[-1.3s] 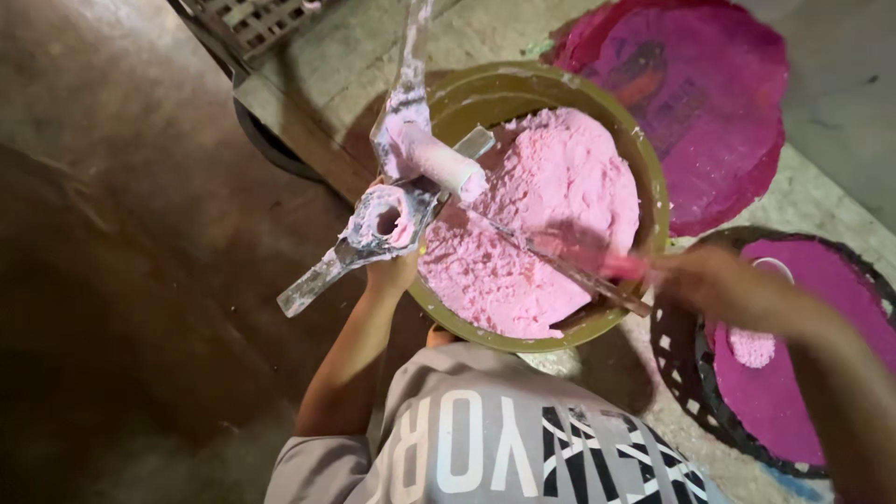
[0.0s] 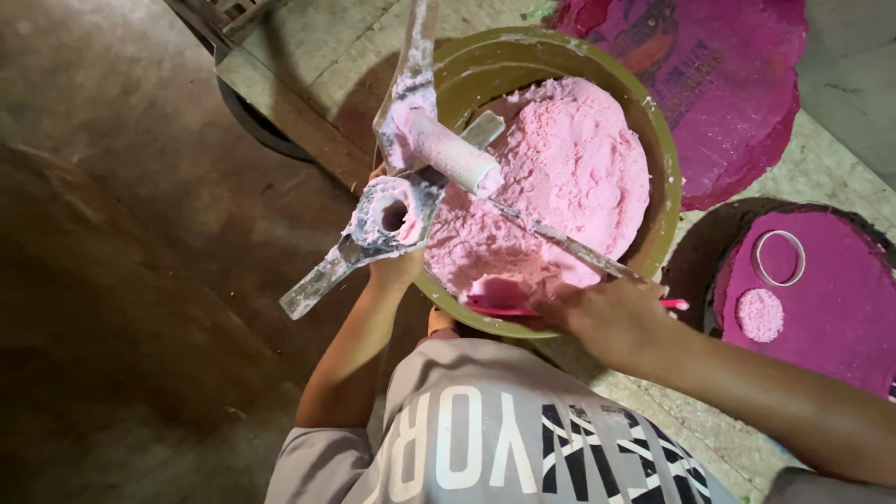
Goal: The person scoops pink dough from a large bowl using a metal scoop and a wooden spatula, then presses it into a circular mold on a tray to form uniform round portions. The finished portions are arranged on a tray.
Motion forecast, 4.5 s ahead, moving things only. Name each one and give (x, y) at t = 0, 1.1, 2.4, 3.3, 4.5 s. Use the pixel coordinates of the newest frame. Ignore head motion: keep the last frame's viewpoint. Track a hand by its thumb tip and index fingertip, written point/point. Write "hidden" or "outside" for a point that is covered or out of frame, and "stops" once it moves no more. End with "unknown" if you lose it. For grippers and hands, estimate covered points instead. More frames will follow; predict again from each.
metal dough press: (398, 196) (397, 186) (376, 191) stops
pink plastic spatula: (539, 309) (479, 243) (467, 166) (529, 54) (623, 105)
right hand: (569, 319)/(543, 307) (491, 249)/(502, 246) (468, 162)/(467, 158) (490, 96)/(499, 94) (604, 125)/(594, 116)

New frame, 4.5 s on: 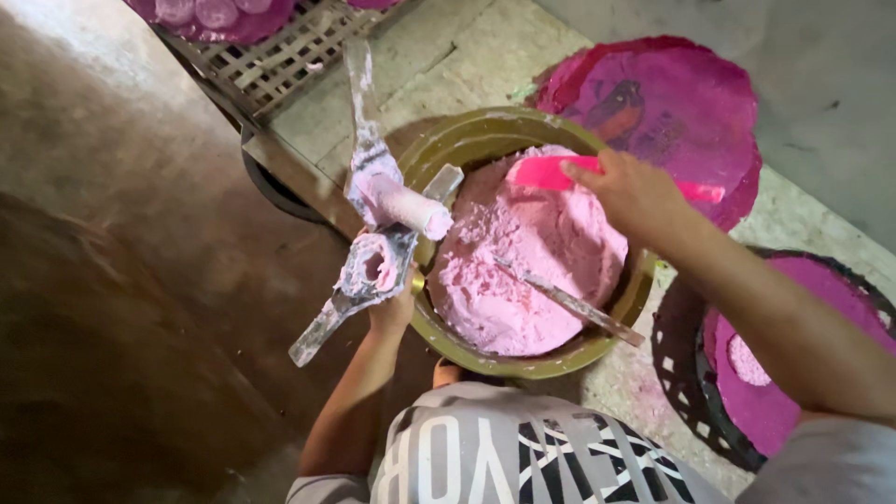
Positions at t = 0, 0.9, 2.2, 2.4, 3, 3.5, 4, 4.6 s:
metal dough press: (379, 245) (387, 250) (382, 242) (381, 234) (475, 258) (435, 203) (433, 201) (427, 193)
pink plastic spatula: (595, 176) (596, 210) stops
long metal spatula with wooden handle: (567, 298) hidden (540, 324) (592, 334) (524, 261) (506, 245) (503, 259) (500, 290)
left hand: (413, 267)/(414, 258) (418, 275)/(419, 268) (413, 264)/(409, 256) (407, 254)/(399, 244) (495, 281)/(498, 231) (443, 213)/(436, 205) (443, 201)/(426, 163) (439, 201)/(428, 159)
right hand: (584, 191)/(576, 182) (542, 297)/(552, 262) (552, 340)/(545, 340) (609, 351)/(578, 327) (575, 308)/(545, 259) (529, 285)/(513, 253) (529, 304)/(515, 259) (526, 330)/(511, 291)

